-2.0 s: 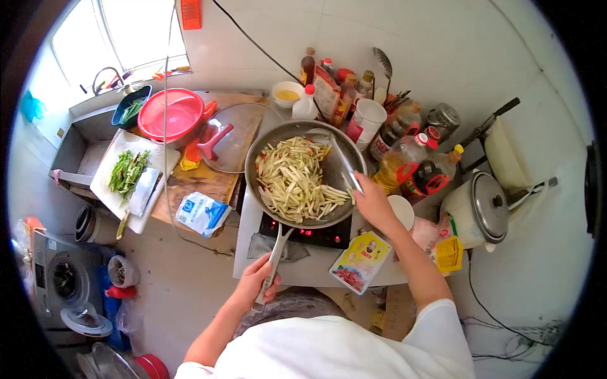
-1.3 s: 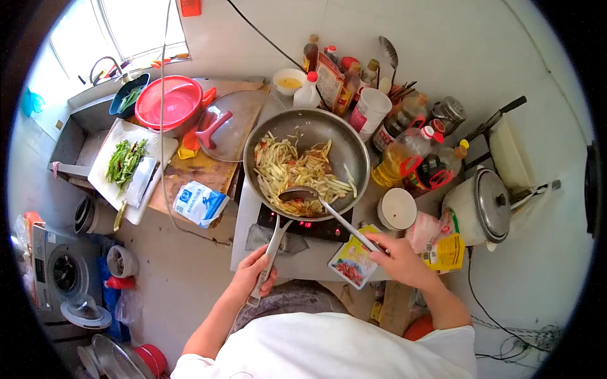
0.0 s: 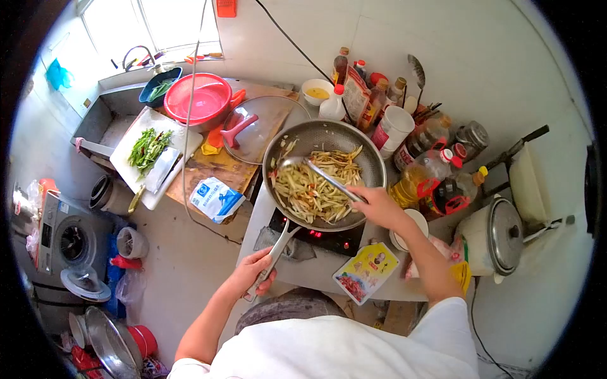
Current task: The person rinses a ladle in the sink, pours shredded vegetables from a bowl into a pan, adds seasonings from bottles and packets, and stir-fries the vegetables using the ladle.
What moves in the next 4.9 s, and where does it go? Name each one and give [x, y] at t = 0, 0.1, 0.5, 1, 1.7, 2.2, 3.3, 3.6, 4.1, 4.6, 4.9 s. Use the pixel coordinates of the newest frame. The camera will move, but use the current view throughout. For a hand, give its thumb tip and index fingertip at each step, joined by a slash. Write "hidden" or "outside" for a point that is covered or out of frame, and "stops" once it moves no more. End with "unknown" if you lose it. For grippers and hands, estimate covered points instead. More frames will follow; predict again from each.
long-handled steel ladle: [318, 171] [325, 185] [361, 231] [370, 170] [350, 164] [327, 219] [335, 153] [332, 192] [310, 185] [376, 210] [363, 211]
right hand: [356, 205]/[349, 187] [368, 221]/[359, 202] [397, 270]/[392, 247] [379, 212]/[382, 194] [362, 196]/[364, 183] [359, 258]/[357, 236] [344, 193]/[347, 180] [368, 224]/[361, 203] [350, 220]/[340, 202] [427, 253]/[416, 235] [401, 246]/[394, 231]

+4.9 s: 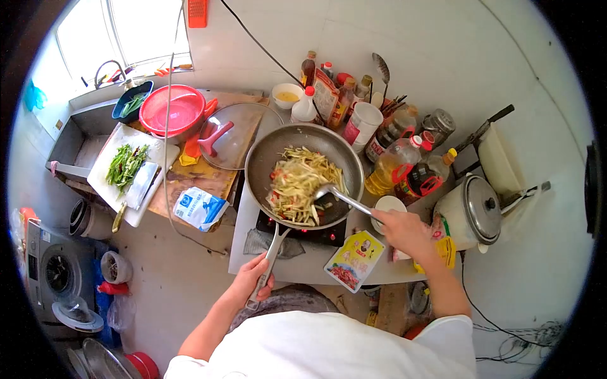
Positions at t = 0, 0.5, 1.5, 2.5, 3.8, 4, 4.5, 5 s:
long-handled steel ladle: [346, 199] [343, 184] [324, 175] [333, 154] [324, 165] [333, 193] [347, 197] [358, 196]
right hand: [387, 226]/[378, 213] [396, 202]/[382, 192] [340, 204]/[339, 193] [342, 190]/[343, 176] [344, 195]/[339, 176] [371, 229]/[360, 209] [382, 233]/[372, 216] [393, 227]/[383, 211]

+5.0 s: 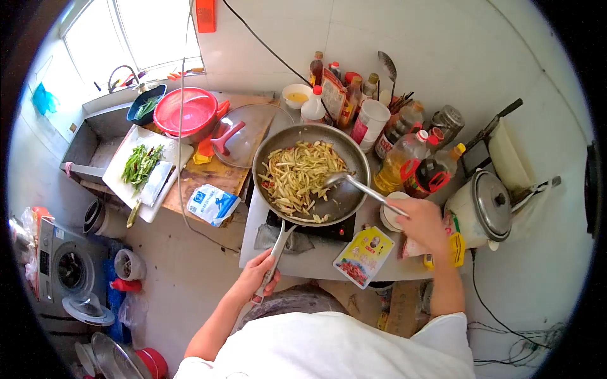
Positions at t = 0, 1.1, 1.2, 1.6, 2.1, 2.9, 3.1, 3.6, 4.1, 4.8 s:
long-handled steel ladle: [363, 189] [339, 170] [346, 158] [322, 177] [324, 193] [343, 198] [349, 205] [318, 171] [347, 193] [336, 210]
left hand: [274, 257]/[279, 247] [274, 256]/[280, 248] [274, 257]/[280, 249] [273, 256]/[280, 249] [272, 256]/[278, 247] [261, 251]/[267, 244] [261, 251]/[268, 243] stops
right hand: [398, 220]/[388, 203] [362, 210]/[363, 191] [358, 193]/[361, 173] [357, 211]/[349, 188] [360, 223]/[353, 203] [396, 219]/[381, 207] [394, 227]/[381, 214] [356, 207]/[349, 189] [379, 232]/[372, 212] [365, 276]/[374, 278]

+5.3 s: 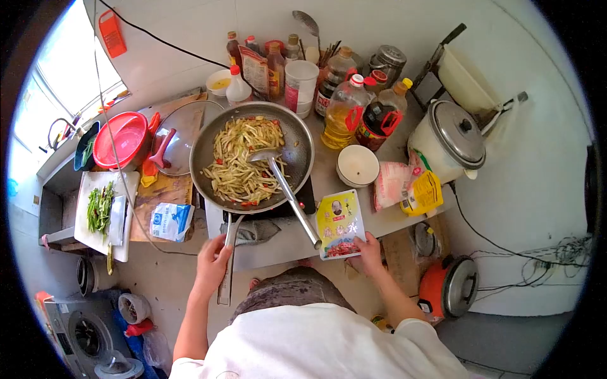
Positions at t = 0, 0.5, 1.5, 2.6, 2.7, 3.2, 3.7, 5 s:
long-handled steel ladle: [285, 188] [283, 186] [226, 209] [230, 182] [232, 199] [216, 197] [211, 203] [211, 203]
yellow seasoning packet with food picture: [340, 225] [333, 126] [250, 126] [249, 102] [257, 132] [252, 128] [260, 116] [274, 119]
left hand: [226, 245]/[229, 240] [302, 215]/[307, 219] [214, 243]/[227, 250] [218, 209]/[227, 217] [217, 225]/[229, 231] [205, 231]/[215, 235] [269, 196]/[267, 169] [292, 178]/[278, 157]
right hand: [356, 239]/[355, 234] [374, 156]/[376, 150] [298, 130]/[297, 128] [298, 115]/[296, 111] [301, 125]/[298, 121] [300, 128]/[297, 125] [305, 129]/[306, 125] [314, 129]/[317, 129]

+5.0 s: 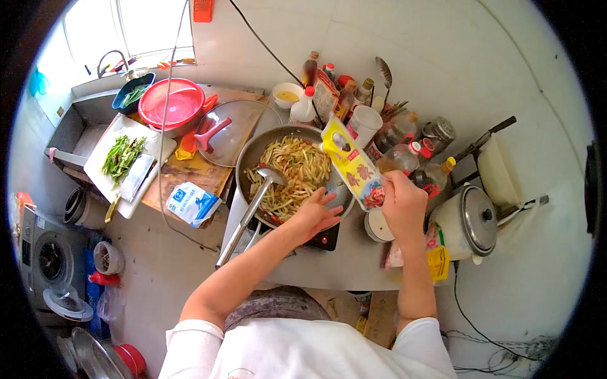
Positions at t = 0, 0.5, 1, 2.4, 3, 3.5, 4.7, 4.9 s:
long-handled steel ladle: [251, 208] [251, 208] [251, 208] [279, 211] [339, 190] [331, 166] [300, 178] [322, 213]
yellow seasoning packet with food picture: [353, 163] [346, 171] [356, 175] [361, 250] stops
left hand: [334, 215]/[325, 190] [343, 212]/[339, 186] [340, 216]/[336, 194] [280, 246]/[278, 240] [236, 251]/[235, 234] [237, 262]/[245, 256] stops
right hand: [379, 184]/[381, 185] [377, 186]/[379, 182] [385, 191]/[388, 187] [336, 241]/[333, 228] [337, 217]/[339, 200] [333, 189]/[332, 180] [319, 202]/[314, 192] [354, 241]/[344, 226]

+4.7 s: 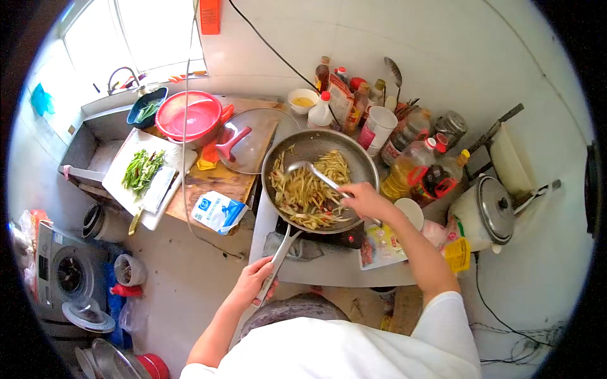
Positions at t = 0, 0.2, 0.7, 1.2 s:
long-handled steel ladle: [325, 180] [350, 212] [368, 172] [336, 214]
right hand: [346, 202]/[340, 193] [381, 236]/[371, 223] [368, 191]/[367, 183] [356, 231]/[350, 220]

